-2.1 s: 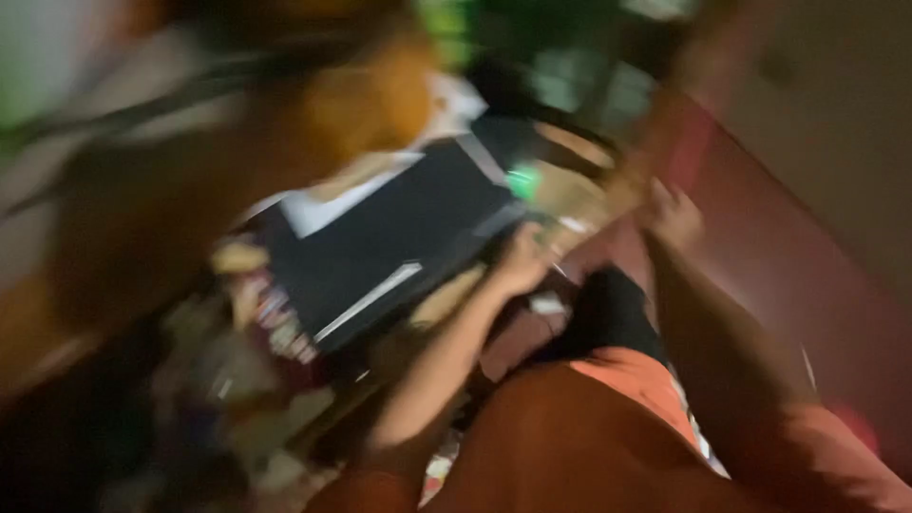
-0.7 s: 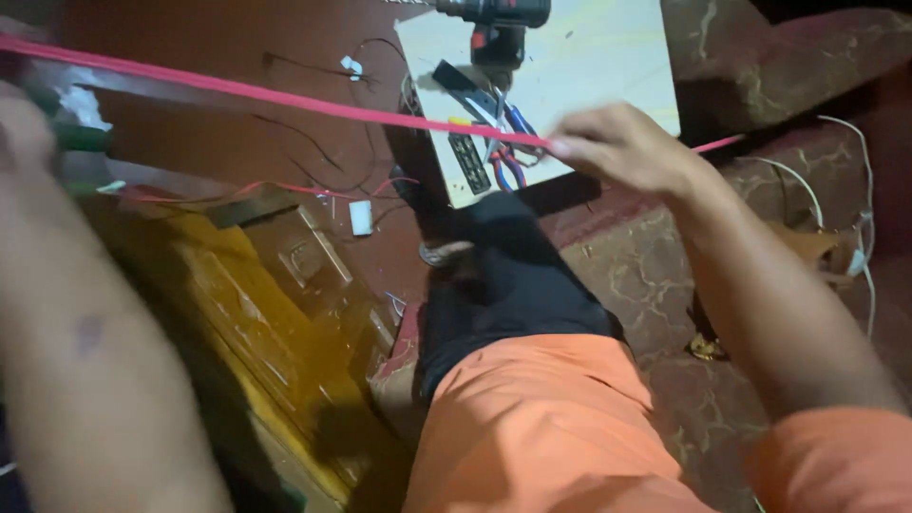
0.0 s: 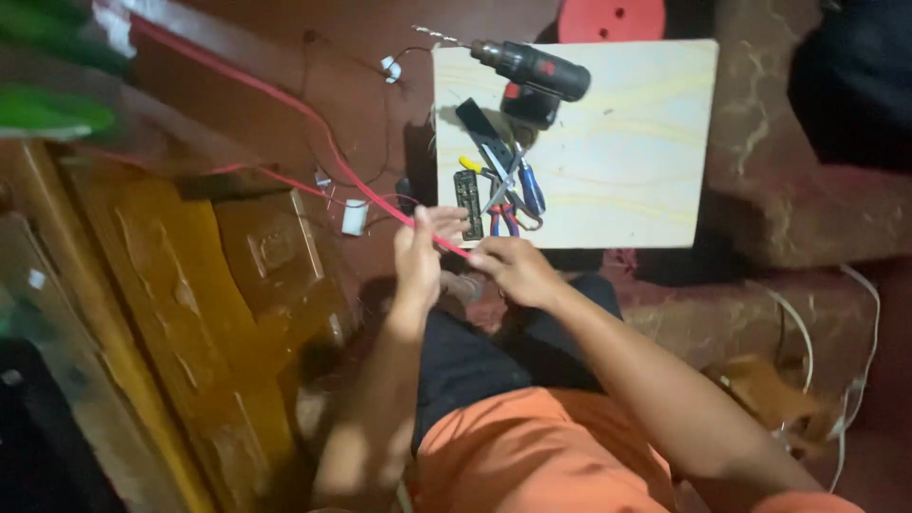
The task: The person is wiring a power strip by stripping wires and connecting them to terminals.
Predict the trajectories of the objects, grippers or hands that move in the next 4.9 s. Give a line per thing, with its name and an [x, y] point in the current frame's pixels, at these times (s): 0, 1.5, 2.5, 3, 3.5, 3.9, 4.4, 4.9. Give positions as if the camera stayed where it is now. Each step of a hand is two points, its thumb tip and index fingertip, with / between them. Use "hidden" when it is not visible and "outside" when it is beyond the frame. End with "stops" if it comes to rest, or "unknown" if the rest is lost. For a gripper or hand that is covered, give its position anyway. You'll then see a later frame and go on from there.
red electrical cable: [342, 164] [359, 139] [382, 141] [378, 136] [373, 135] [376, 125] [364, 133] [362, 136]
black power strip cover: [483, 134] [483, 134] [483, 134] [467, 106] [506, 96] [563, 136] hidden hidden
scissors: [509, 178] [504, 150] [544, 186] stops
yellow-handled wire stripper: [484, 171] [484, 171] [484, 171] [484, 171] [484, 171] [484, 171] [470, 166] [514, 159]
left hand: [420, 208]/[454, 211] [412, 163]/[418, 152] [436, 175]/[431, 152] [448, 174]/[444, 159] [443, 175]/[441, 159] [443, 171]/[433, 141] [424, 170]/[414, 138] [421, 168]/[416, 144]
right hand: [471, 259]/[472, 262] [548, 165]/[565, 141] [529, 195]/[543, 179] [474, 157]/[507, 128] [528, 144]/[547, 125] [553, 169]/[559, 139] [511, 162]/[490, 141] [534, 160]/[523, 157]

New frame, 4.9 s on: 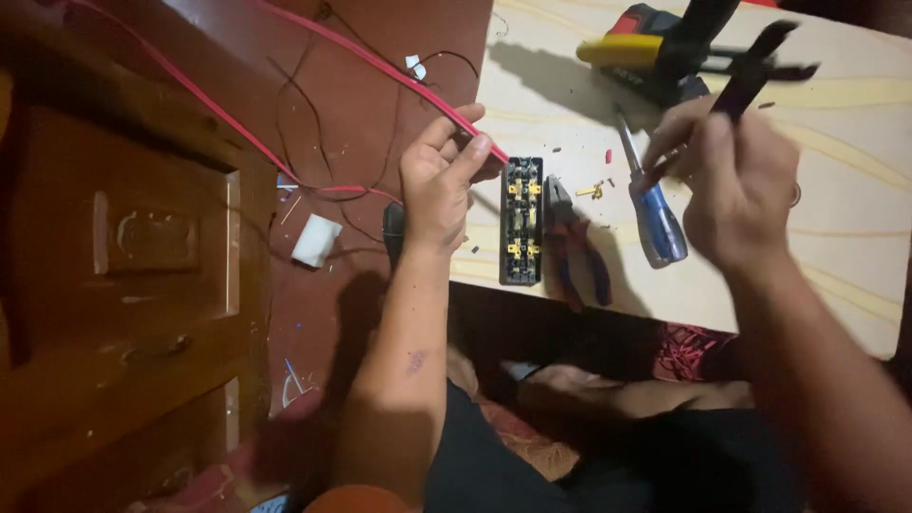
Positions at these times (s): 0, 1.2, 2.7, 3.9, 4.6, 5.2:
red electrical cable: [406, 81] [408, 105] [449, 123] [454, 125] [448, 126] [477, 123]
yellow-handled wire stripper: [727, 71] [679, 188] [689, 189] stops
red and blue pliers: [570, 237] [570, 237] [574, 219] [685, 178] [706, 189] [706, 189]
left hand: [485, 139]/[480, 109] [462, 145]/[461, 116] [471, 140]/[470, 117] [475, 137]/[473, 117] [472, 138]/[472, 119] [502, 145]/[499, 119]
right hand: [692, 122]/[663, 122] [677, 211]/[717, 181] [556, 297]/[573, 269] [679, 208]/[700, 197] [516, 255]/[522, 257] [579, 230]/[586, 237]

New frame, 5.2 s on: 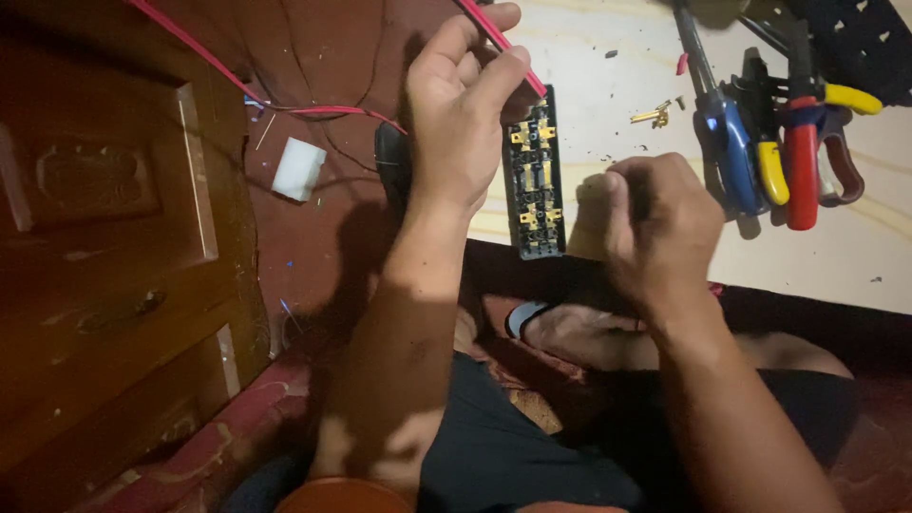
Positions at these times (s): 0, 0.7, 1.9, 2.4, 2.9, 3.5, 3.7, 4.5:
red electrical cable: [482, 20] [498, 20] [502, 25] [503, 26] [501, 34] [502, 35] [470, 28] [387, 27]
left hand: [516, 54]/[513, 14] [532, 50]/[526, 14] [533, 52]/[530, 18] [526, 46]/[528, 15] [528, 55]/[527, 24] [528, 55]/[525, 26] [490, 46]/[495, 23] [409, 70]/[453, 59]
right hand: [611, 174]/[619, 182] [615, 180]/[623, 185] [604, 190]/[608, 172] [602, 186]/[606, 174] [561, 220]/[569, 200] [524, 239]/[557, 196] [506, 243]/[571, 172] [532, 248]/[623, 198]

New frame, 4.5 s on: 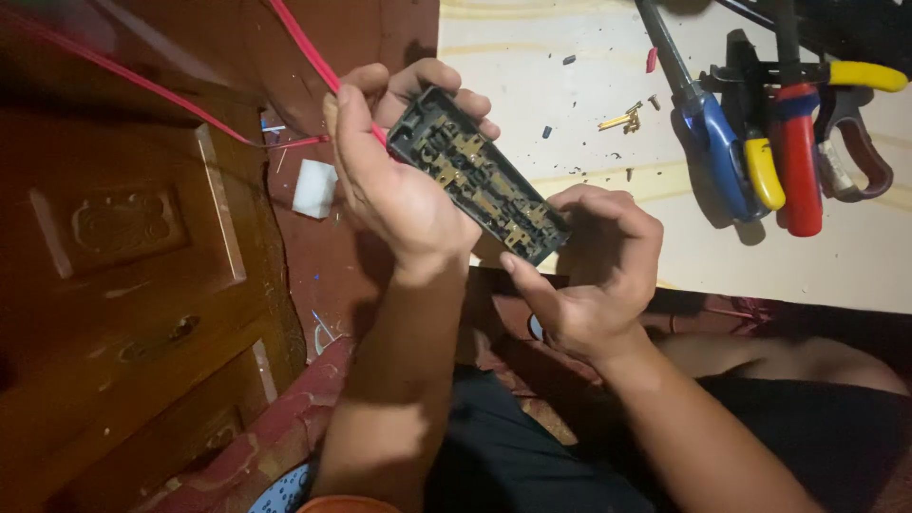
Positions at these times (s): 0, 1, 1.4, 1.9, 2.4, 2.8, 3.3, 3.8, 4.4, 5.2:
red electrical cable: [311, 54] [298, 52] [300, 52] [293, 48] [279, 62] [278, 67] [278, 56] [362, 15] [333, 20] [331, 21]
open power strip base with brass terminals: [477, 177] [481, 178] [484, 180] [486, 177] [485, 181] [483, 182] [485, 181] [511, 185] [498, 177] [492, 174]
left hand: [343, 95]/[389, 76] [335, 95]/[378, 69] [343, 100]/[388, 72] [356, 107]/[399, 85] [356, 121]/[393, 95] [360, 121]/[397, 100] [355, 114]/[395, 90] [395, 66]/[443, 46] [375, 64]/[420, 43] [379, 63]/[419, 44]
right hand: [505, 259]/[590, 203] [512, 252]/[551, 231] [514, 251]/[538, 219] [515, 251]/[534, 217] [518, 249]/[537, 209] [517, 246]/[532, 205] [516, 247]/[535, 209] [503, 261]/[557, 204] [509, 263]/[568, 190] [499, 272]/[555, 193]

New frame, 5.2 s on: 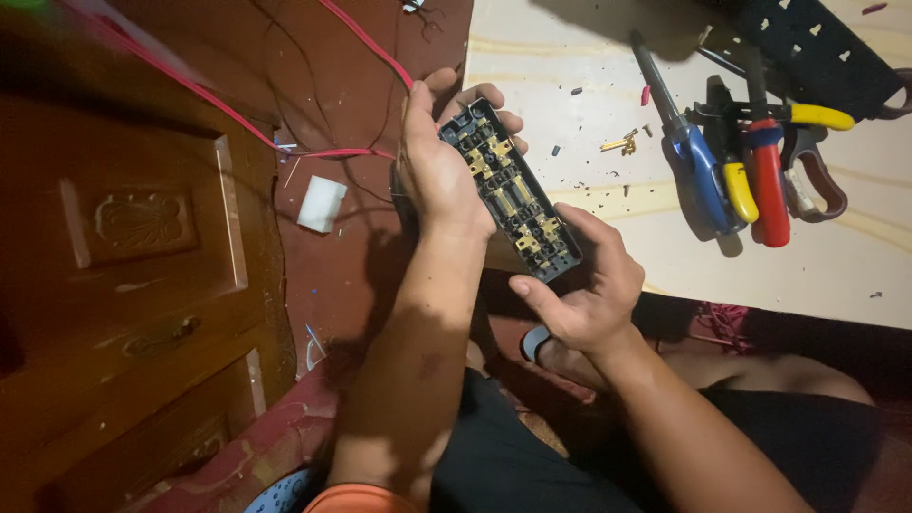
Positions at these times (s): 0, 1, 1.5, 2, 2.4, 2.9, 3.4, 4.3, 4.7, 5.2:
left hand: [417, 88]/[452, 75] [411, 92]/[447, 77] [408, 93]/[449, 79] [407, 88]/[448, 73] [402, 78]/[447, 54] [406, 79]/[452, 53] [404, 79]/[453, 51] [405, 80]/[454, 55] stops

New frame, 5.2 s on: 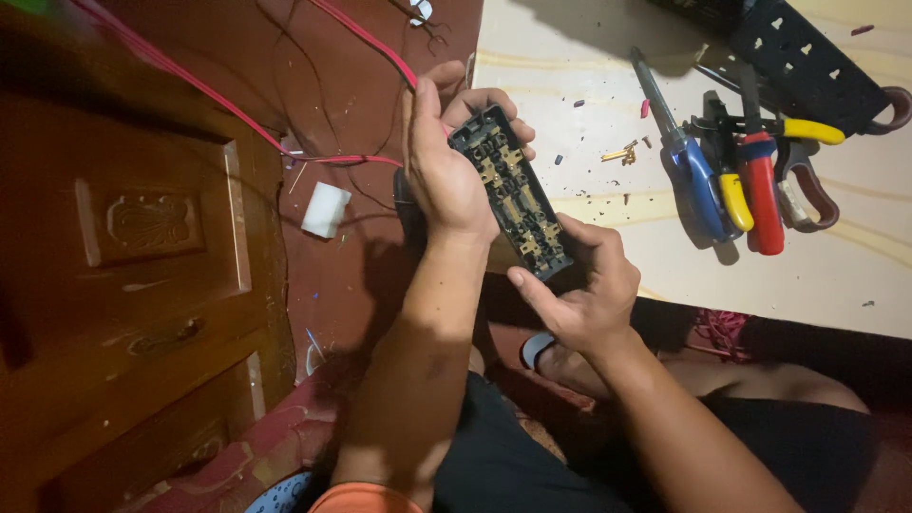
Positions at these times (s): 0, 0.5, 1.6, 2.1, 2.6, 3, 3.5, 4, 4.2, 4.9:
red electrical cable: [385, 50] [385, 43] [385, 47] [383, 45] [391, 42] [417, 41] [407, 54] [406, 55] [403, 53] [415, 52]
open power strip base with brass terminals: [510, 194] [511, 193] [513, 195] [511, 192] [513, 191] [528, 193] stops
left hand: [419, 89]/[460, 69] [416, 86]/[458, 60] [419, 87]/[459, 62] [419, 87]/[458, 63] [426, 83]/[468, 62] [458, 92]/[495, 69] [451, 102]/[486, 77] [454, 103]/[490, 81] [451, 102]/[487, 81] [460, 107]/[497, 83]
right hand: [514, 270]/[566, 220] [554, 258]/[565, 221] [561, 253]/[568, 221] [556, 259]/[563, 221] [541, 262]/[563, 216] [520, 271]/[545, 211] [518, 278]/[537, 211] [524, 281]/[543, 208] [527, 282]/[550, 202] [500, 270]/[538, 180]

